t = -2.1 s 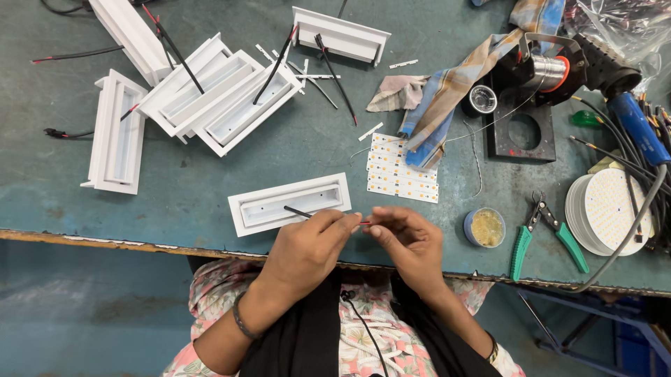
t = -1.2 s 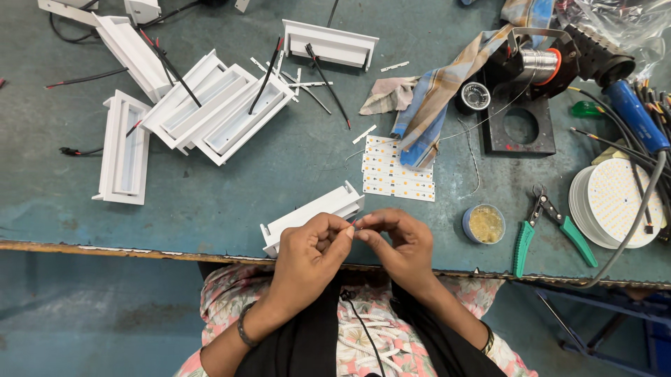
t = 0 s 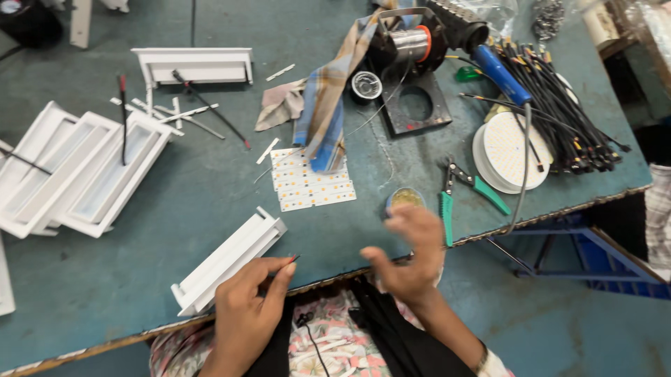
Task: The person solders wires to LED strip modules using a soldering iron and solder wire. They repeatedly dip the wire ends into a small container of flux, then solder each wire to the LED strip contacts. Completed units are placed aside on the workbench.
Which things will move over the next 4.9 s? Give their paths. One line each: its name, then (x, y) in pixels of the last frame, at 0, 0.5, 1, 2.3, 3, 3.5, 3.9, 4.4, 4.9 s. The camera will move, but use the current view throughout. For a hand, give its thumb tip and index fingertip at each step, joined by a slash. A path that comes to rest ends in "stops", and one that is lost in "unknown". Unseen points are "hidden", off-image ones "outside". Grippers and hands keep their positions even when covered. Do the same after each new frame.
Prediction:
white rectangular light housing with cable: (229, 261) (230, 259) (206, 265) stops
small blue flux container: (405, 202) (385, 217) (332, 258) (334, 257) (335, 264) (334, 268) (334, 268) (371, 229) (416, 185)
left hand: (289, 269)/(286, 263) (283, 275)/(284, 264) (287, 277)/(285, 277) (294, 278)/(293, 278) (297, 279)/(295, 277) (297, 279)/(295, 277) (296, 278)/(294, 276) (293, 279)/(294, 276) (304, 260)/(301, 256)
right hand: (364, 248)/(393, 222) (373, 236)/(423, 193) (341, 278)/(371, 230) (341, 276)/(369, 241) (344, 281)/(368, 250) (345, 280)/(362, 253) (346, 277)/(356, 255) (372, 249)/(403, 199) (397, 199)/(423, 170)

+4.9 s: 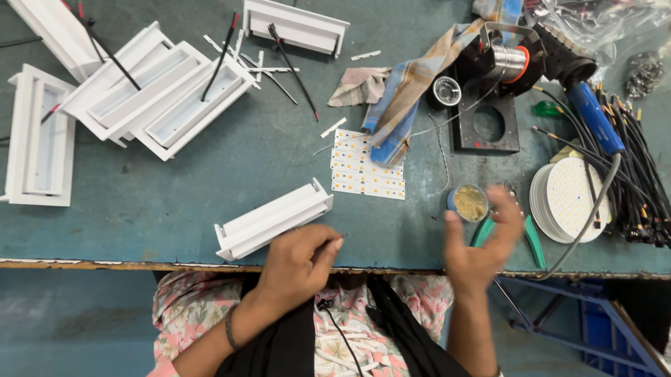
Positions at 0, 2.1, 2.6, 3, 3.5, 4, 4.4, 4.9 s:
white rectangular light housing with cable: (274, 220) (274, 220) (274, 220) (274, 220) (274, 220) (299, 191) (300, 178) (298, 176)
blue-handled soldering iron: (584, 99) hidden hidden hidden (563, 276) (541, 263) (533, 273) (500, 267)

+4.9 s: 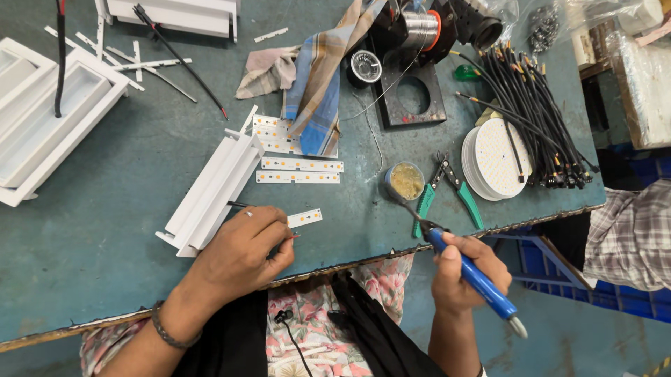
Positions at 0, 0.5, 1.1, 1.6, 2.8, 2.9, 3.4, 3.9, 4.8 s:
blue-handled soldering iron: (442, 243) (448, 267) (446, 268) (445, 229) (480, 226) (480, 225) (469, 222) (435, 224) (388, 237)
left hand: (291, 243)/(286, 238) (290, 243)/(285, 238) (291, 241)/(289, 234) (293, 239)/(290, 231) (294, 239)/(294, 229) (295, 237)/(294, 230) (283, 233)/(281, 224) (271, 237)/(268, 228) (275, 236)/(268, 230)
right hand: (453, 245)/(456, 240) (465, 272)/(464, 263) (461, 272)/(460, 261) (460, 231)/(458, 225) (504, 220)/(495, 223) (502, 219)/(495, 222) (497, 230)/(478, 220) (452, 240)/(443, 216) (389, 230)/(390, 222)

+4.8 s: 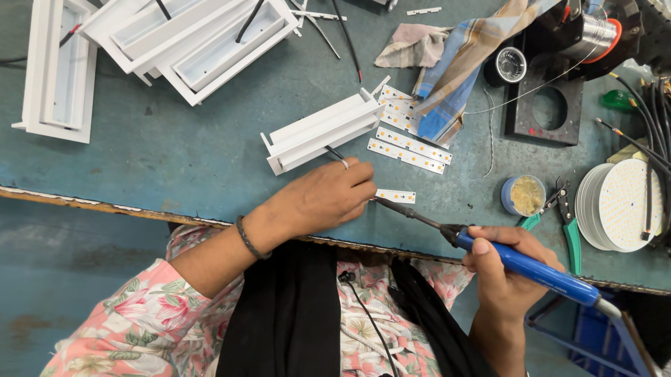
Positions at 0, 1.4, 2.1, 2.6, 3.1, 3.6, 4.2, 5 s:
blue-handled soldering iron: (475, 243) (476, 247) (463, 242) (475, 248) (512, 224) (432, 175) (444, 198) (430, 191)
narrow white LED strip: (390, 196) (390, 196) (390, 196) (390, 196) (396, 190) (363, 187) (380, 196) (380, 200)
left hand: (361, 205)/(359, 197) (360, 203)/(360, 194) (361, 203)/(360, 194) (360, 205)/(357, 194) (366, 202)/(363, 193) (357, 181)/(350, 181) (361, 201)/(368, 193) (363, 201)/(363, 197)
right hand: (479, 236)/(482, 229) (469, 238)/(473, 229) (455, 236)/(457, 228) (471, 241)/(473, 233) (493, 250)/(505, 221) (377, 197)/(416, 192) (395, 216)/(431, 206) (390, 210)/(420, 198)

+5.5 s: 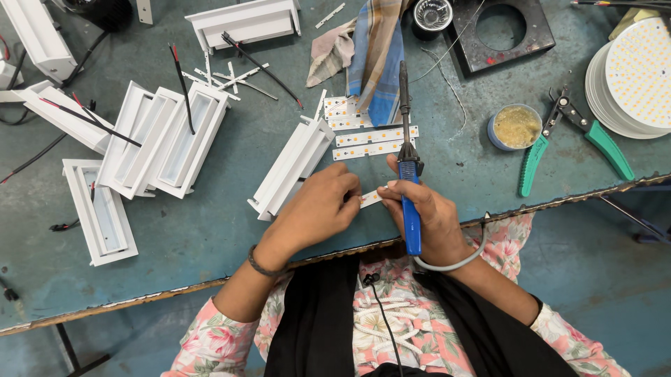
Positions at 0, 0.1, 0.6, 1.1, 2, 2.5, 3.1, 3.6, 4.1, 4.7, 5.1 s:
blue-handled soldering iron: (408, 171) (408, 170) (408, 171) (406, 173) (532, 214) (458, 227) (458, 225) (445, 225) (460, 221) (555, 169) (544, 162)
right hand: (384, 201)/(396, 182) (384, 202)/(395, 183) (384, 202)/(393, 184) (384, 202)/(393, 184) (539, 239)/(538, 203) (442, 227)/(444, 218) (440, 221)/(441, 216) (428, 223)/(430, 219) (447, 216)/(448, 213) (535, 156)/(538, 153) (534, 152)/(539, 149)

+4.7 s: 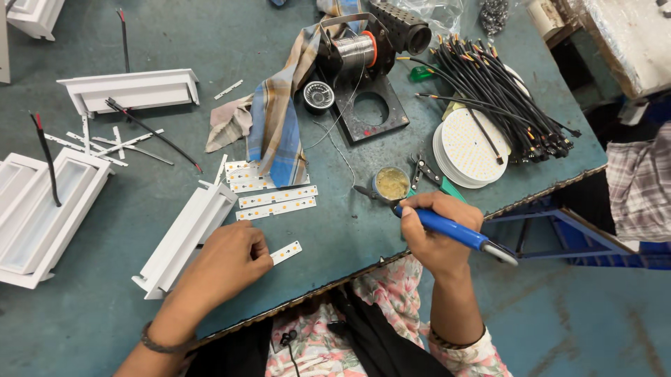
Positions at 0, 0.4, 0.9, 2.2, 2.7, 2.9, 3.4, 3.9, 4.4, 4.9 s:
white rectangular light housing with cable: (186, 239) (186, 239) (186, 239) (186, 239) (186, 239) (186, 239) (186, 239) (186, 239) (199, 221) (180, 235)
blue-handled soldering iron: (423, 216) (415, 211) (425, 216) (354, 264) (350, 264) (354, 264) (398, 247) (455, 221) (372, 207) (370, 194)
narrow white LED strip: (281, 254) (281, 254) (281, 254) (281, 254) (281, 254) (281, 254) (281, 254) (281, 254) (271, 261) (271, 216)
left hand: (267, 256)/(256, 259) (267, 257)/(255, 262) (268, 257)/(257, 260) (267, 256)/(259, 255) (266, 257)/(256, 257) (267, 256)/(256, 256) (267, 255)/(257, 257) (265, 259)/(256, 241) (204, 256)/(181, 223) (160, 266)/(160, 242)
right hand: (408, 206)/(409, 204) (406, 203)/(409, 200) (418, 209)/(420, 203) (341, 261)/(344, 257) (336, 265)/(339, 261) (342, 261)/(344, 258) (384, 240)/(384, 233) (466, 219)/(466, 211) (371, 227)/(380, 201) (368, 212)/(376, 195)

